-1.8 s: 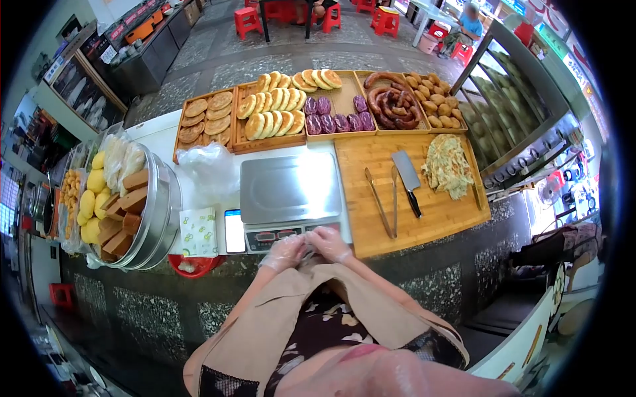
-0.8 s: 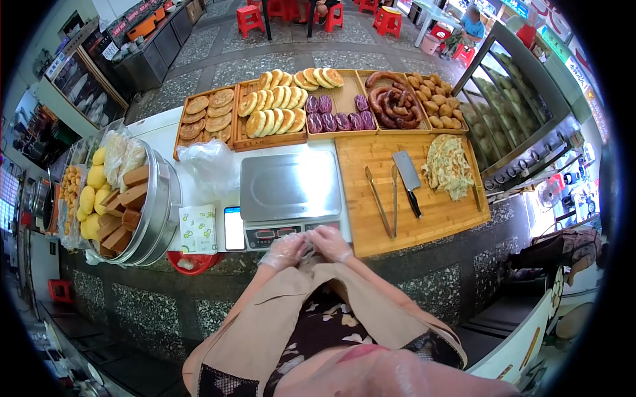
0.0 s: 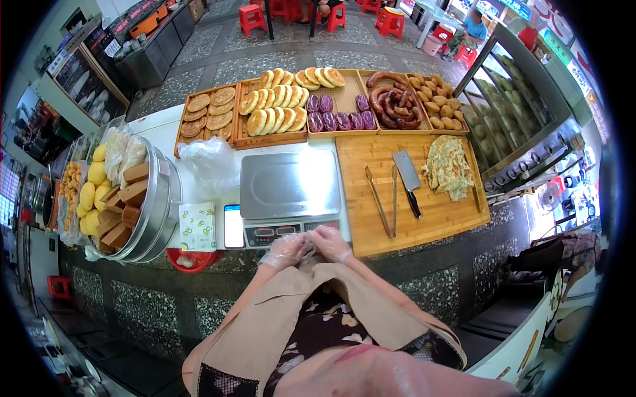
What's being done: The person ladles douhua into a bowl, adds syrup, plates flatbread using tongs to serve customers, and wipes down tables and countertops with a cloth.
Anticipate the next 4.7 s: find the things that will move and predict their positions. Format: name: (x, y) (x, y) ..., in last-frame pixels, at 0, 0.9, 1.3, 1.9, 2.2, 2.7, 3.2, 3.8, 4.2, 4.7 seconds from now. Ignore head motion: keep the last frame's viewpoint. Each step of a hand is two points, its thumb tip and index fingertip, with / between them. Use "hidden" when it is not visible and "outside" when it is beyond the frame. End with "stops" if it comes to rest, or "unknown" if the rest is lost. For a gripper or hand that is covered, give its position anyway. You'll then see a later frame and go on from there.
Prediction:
left hand: (304, 245)/(303, 240) (298, 218)/(308, 210) (321, 232)/(329, 213) (330, 222)/(319, 196) (340, 234)/(341, 235) (343, 231)/(339, 233) (338, 236)/(337, 237) (325, 230)/(319, 233) (335, 231)/(328, 235) (346, 237)/(340, 240)
right hand: (310, 233)/(312, 241) (308, 223)/(294, 222) (311, 222)/(290, 225) (326, 181)/(347, 159) (343, 175)/(351, 159) (377, 169)/(354, 159) (396, 175)/(376, 172) (361, 220)/(373, 209) stops

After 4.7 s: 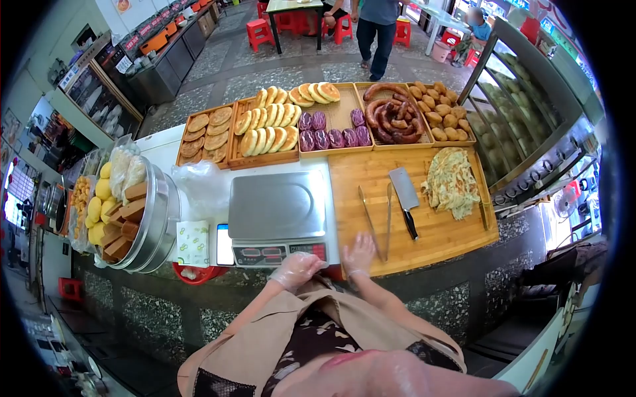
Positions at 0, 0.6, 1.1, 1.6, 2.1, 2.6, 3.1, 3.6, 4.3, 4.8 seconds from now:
left hand: (321, 263)/(316, 265) (284, 255)/(280, 259) (279, 248)/(276, 251) (274, 247)/(272, 249) (275, 246)/(272, 250) (277, 250)/(275, 251) (275, 252)/(272, 254) stops

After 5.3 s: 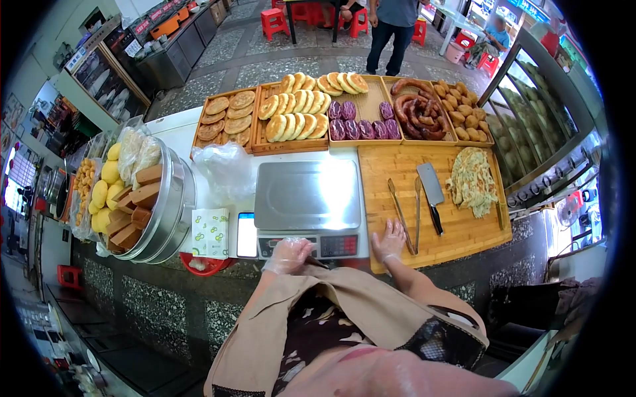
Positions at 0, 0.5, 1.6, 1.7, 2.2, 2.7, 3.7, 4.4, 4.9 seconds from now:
left hand: (312, 246)/(308, 249) (313, 248)/(308, 251) (314, 251)/(309, 254) (315, 252)/(309, 254) (324, 254)/(315, 256) (387, 274)/(376, 277) (598, 178)/(599, 177) unknown

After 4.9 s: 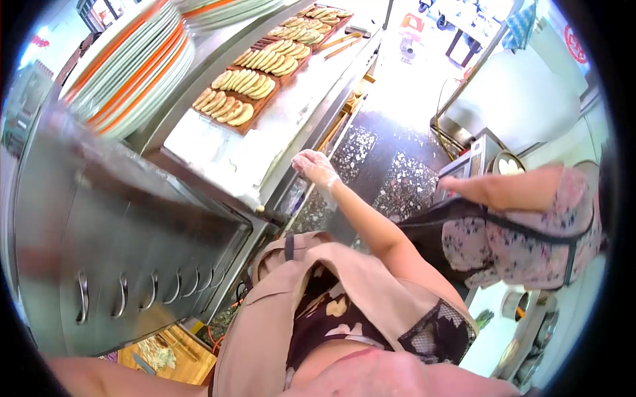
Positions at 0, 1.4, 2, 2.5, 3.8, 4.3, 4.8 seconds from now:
white rectangular plate: hidden (322, 54) (321, 25) (328, 37) (336, 67) (337, 78) (362, 126)
wooden tongs: (341, 46) (340, 39) (330, 15) (323, 14) (348, 31) (335, 39) (336, 41)
round flatbread with green filling: hidden hidden hidden hidden (333, 51) (341, 81) (368, 130)

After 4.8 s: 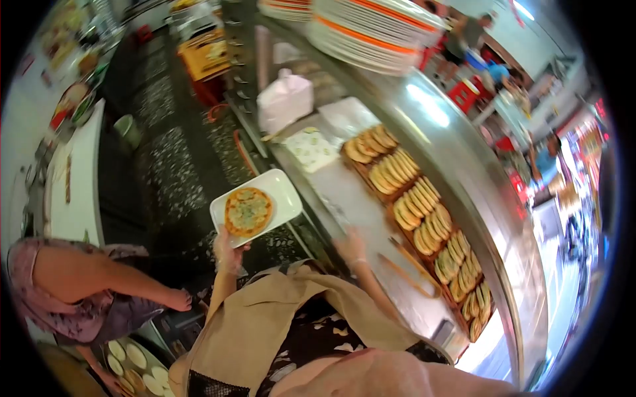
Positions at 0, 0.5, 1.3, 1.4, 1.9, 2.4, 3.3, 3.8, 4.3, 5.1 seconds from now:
white rectangular plate: (255, 207) (222, 161) (149, 81) (153, 65) (216, 23) (254, 9) (280, 11) hidden hidden hidden
round flatbread with green filling: (248, 211) (217, 163) (148, 81) (152, 65) (216, 22) (254, 9) (279, 11) hidden hidden hidden
left hand: (220, 225)/(236, 225) (189, 169)/(204, 172) (128, 88)/(137, 88) (133, 71)/(143, 72) (173, 45)/(175, 48) (189, 50)/(186, 51) (190, 49)/(188, 51) (170, 48)/(169, 50) (129, 58)/(129, 61) (101, 60)/(100, 60)
right hand: (338, 240)/(349, 224) (252, 146)/(253, 149) (165, 74)/(165, 76) (165, 61)/(166, 63) (217, 28)/(216, 30) (251, 15)/(250, 16) (278, 15)/(279, 18) (213, 20)/(212, 22) (158, 40)/(157, 41) (120, 36)/(120, 38)

